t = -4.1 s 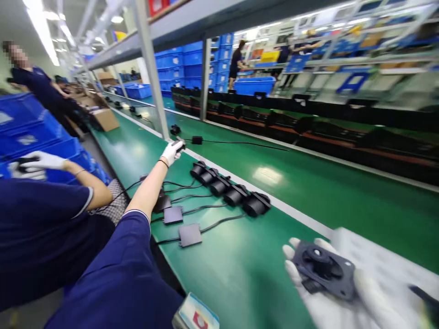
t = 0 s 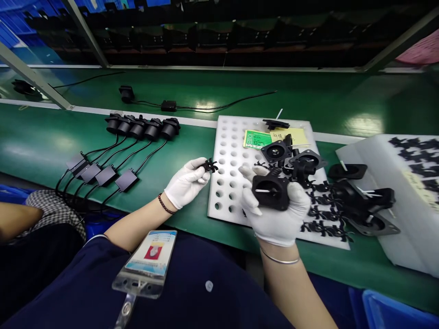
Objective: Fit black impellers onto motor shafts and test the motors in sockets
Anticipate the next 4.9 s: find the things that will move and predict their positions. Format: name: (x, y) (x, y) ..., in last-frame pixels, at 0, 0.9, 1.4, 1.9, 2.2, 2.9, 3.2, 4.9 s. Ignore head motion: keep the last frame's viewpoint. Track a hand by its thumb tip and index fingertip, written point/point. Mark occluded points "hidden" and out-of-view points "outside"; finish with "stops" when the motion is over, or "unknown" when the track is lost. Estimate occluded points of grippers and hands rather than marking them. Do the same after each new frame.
black pump cover with shaft: hidden (243, 190) (244, 186) (247, 182) (250, 186) (227, 185) (225, 185) (99, 114)
black impeller rotor: (210, 165) (212, 181) (214, 184) (213, 182) (215, 184) (210, 182) (211, 182) (121, 119)
black pump motor with cable: hidden hidden hidden hidden hidden hidden (99, 123) (46, 102)
left hand: (209, 168)/(202, 162) (206, 176)/(205, 173) (210, 186)/(207, 179) (203, 181)/(210, 176) (205, 183)/(209, 167) (218, 188)/(208, 160) (199, 173)/(199, 157) (60, 114)/(47, 94)
right hand: (289, 181)/(259, 172) (240, 196)/(239, 172) (249, 185)/(235, 167) (224, 185)/(233, 165) (228, 187)/(238, 167) (227, 177)/(214, 171) (230, 178)/(216, 170) (123, 95)/(122, 104)

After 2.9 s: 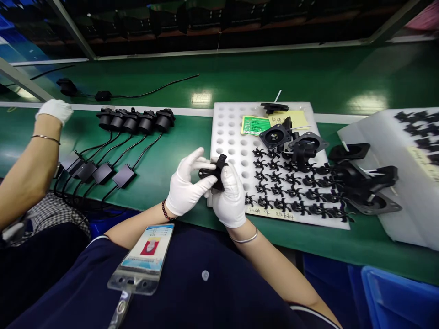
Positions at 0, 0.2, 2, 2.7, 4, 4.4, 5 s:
black pump cover with shaft: (220, 172) (218, 173) (82, 107) outside hidden (139, 72) (139, 72)
black impeller rotor: (207, 172) (208, 172) (110, 113) hidden hidden hidden hidden
black pump motor with cable: hidden (83, 117) (30, 101) outside (148, 61) (141, 79) (141, 79)
black pump cover with shaft: (274, 107) (274, 107) (274, 107) (274, 107) (274, 107) (269, 97) (288, 129)
left hand: (215, 178)/(204, 150) (194, 163)/(194, 147) (47, 112)/(30, 93) outside unknown
right hand: (224, 166)/(210, 161) (227, 167)/(212, 160) (108, 86)/(109, 97) (62, 108)/(86, 74) (258, 82)/(256, 83) (266, 107)/(267, 97) unknown

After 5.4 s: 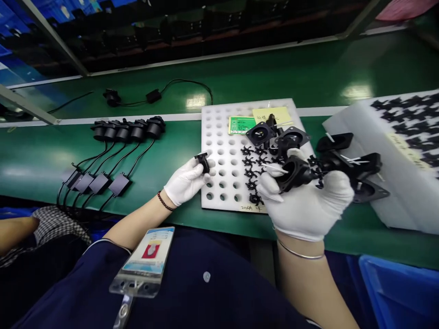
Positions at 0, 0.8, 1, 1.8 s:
black pump cover with shaft: (294, 174) (241, 186) (238, 185) (242, 182)
black impeller rotor: (202, 162) (208, 178) (210, 180) (214, 181)
left hand: (207, 165)/(209, 157) (202, 173)/(205, 171) (202, 176)/(204, 165) (204, 187)/(203, 159)
right hand: (325, 170)/(300, 155) (218, 194)/(238, 161) (216, 193)/(234, 162) (234, 181)/(234, 163)

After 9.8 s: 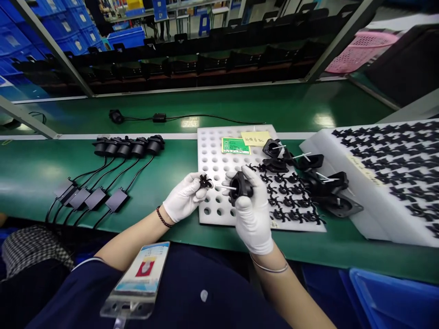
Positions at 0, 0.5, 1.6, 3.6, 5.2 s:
black pump cover with shaft: (239, 187) (231, 196) (222, 206) hidden hidden
black impeller rotor: (204, 182) (207, 190) hidden hidden hidden
left hand: (203, 179)/(202, 177) (205, 186)/(203, 184) (202, 198)/(204, 182) (86, 142)/(76, 137) unknown
right hand: (234, 196)/(239, 167) (210, 205)/(227, 175) (218, 191)/(206, 178) unknown

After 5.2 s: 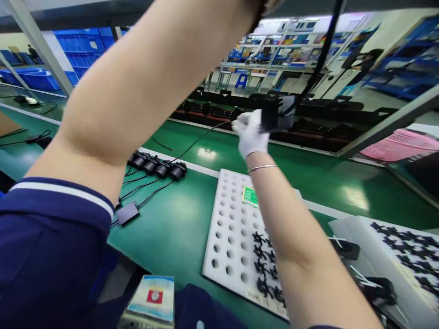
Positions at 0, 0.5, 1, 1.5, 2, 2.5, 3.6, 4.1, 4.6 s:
black pump cover with shaft: hidden (207, 126) (189, 141) (194, 150) stops
black pump motor with cable: hidden (207, 130) (190, 144) (195, 154) stops
black pump cover with shaft: hidden hidden (300, 235) (307, 234) (389, 296) (272, 249) (247, 253) (236, 242) (234, 239)
black impeller rotor: hidden hidden hidden hidden (238, 218) (221, 222) (224, 236) stops
right hand: (251, 110)/(237, 117) (272, 160)/(271, 160) (307, 236)/(297, 226) (301, 245)/(299, 228) (412, 305)/(380, 266) (287, 249)/(276, 219) (223, 251)/(245, 225) (247, 244)/(232, 216) (251, 235)/(232, 222)

